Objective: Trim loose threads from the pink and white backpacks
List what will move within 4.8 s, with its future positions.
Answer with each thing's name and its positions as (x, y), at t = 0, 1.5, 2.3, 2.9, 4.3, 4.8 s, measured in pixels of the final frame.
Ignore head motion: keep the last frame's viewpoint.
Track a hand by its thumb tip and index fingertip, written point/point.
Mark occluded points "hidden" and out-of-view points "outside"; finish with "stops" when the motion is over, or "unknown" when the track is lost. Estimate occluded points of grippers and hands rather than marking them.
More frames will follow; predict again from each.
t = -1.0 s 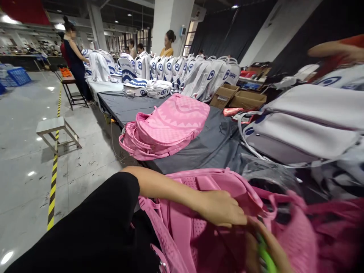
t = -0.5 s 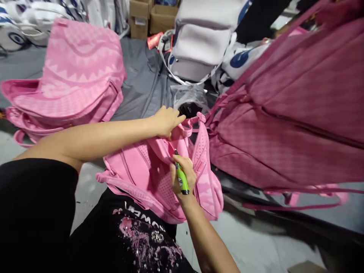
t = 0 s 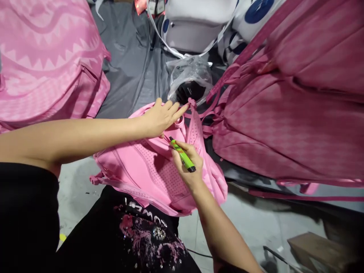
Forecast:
pink shark-print backpack: (162, 163) (155, 156) (153, 156) (155, 156) (163, 160) (162, 159)
green lighter: (183, 155) (182, 147) (180, 146) (180, 146) (170, 142) (167, 139)
left hand: (166, 133)/(189, 106) (177, 131)/(197, 111) (177, 130)/(195, 112) (175, 125)/(192, 110) (147, 125)/(176, 103) (148, 126)/(175, 104)
right hand: (173, 152)/(174, 143) (174, 146)/(170, 141) (172, 146)/(168, 141) (172, 144)/(169, 141) (160, 137)/(158, 131) (157, 134)/(156, 130)

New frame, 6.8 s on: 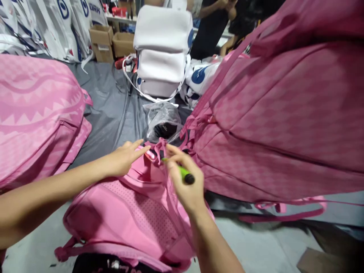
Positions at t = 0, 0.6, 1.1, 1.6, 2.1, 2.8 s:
pink shark-print backpack: (136, 209) (149, 178) (146, 184) (139, 209) stops
green lighter: (182, 173) hidden hidden (178, 150) (180, 201) (189, 180)
black hang tag: hidden hidden hidden (169, 137) (152, 188) (165, 166)
left hand: (128, 159)/(150, 146) (127, 156)/(145, 147) (127, 154)/(144, 145) (143, 145)/(145, 141) (148, 193)/(153, 189) (138, 187)/(138, 167)
right hand: (168, 159)/(163, 155) (165, 131)/(165, 131) (163, 134)/(162, 135) (179, 145)/(172, 139) (165, 191)/(161, 192) (167, 171)/(171, 168)

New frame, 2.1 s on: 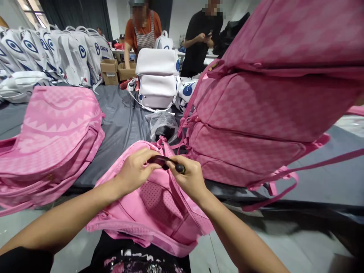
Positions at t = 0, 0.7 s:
green lighter: (179, 167) (184, 156)
black hang tag: (160, 160) (167, 149)
left hand: (158, 162)/(161, 160) (149, 169)/(148, 154)
right hand: (169, 161)/(166, 164) (169, 151)/(172, 151)

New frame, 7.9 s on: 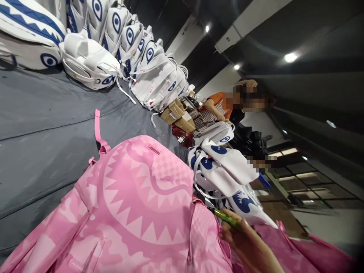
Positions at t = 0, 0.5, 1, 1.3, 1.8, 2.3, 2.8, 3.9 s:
green lighter: (226, 218) outside outside outside outside (219, 250) (250, 268) (244, 259)
orange air gun with clear hose: hidden hidden hidden outside outside (238, 206) (219, 196) (220, 153)
right hand: (236, 216)/(223, 210) outside/(233, 267) outside outside outside (237, 191)/(233, 197) (220, 186)/(214, 191) (219, 148)/(219, 150)

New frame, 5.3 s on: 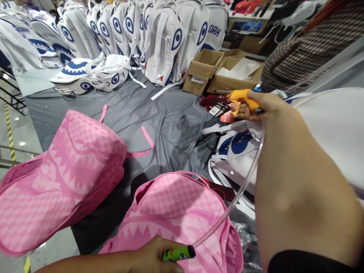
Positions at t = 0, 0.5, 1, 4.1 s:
green lighter: (179, 253) (178, 250) (177, 256) outside
orange air gun with clear hose: (243, 99) (235, 105) (227, 111) (64, 115)
left hand: outside/(189, 266) (188, 271)/(189, 252) outside/(190, 260) outside

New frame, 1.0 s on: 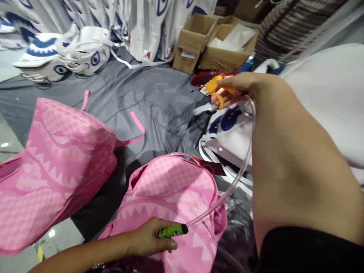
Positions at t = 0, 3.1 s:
green lighter: (172, 231) outside
orange air gun with clear hose: (219, 88) (35, 106)
left hand: (180, 249)/(185, 232) outside/(62, 272)
right hand: (221, 85)/(216, 100) (26, 100)/(29, 107)

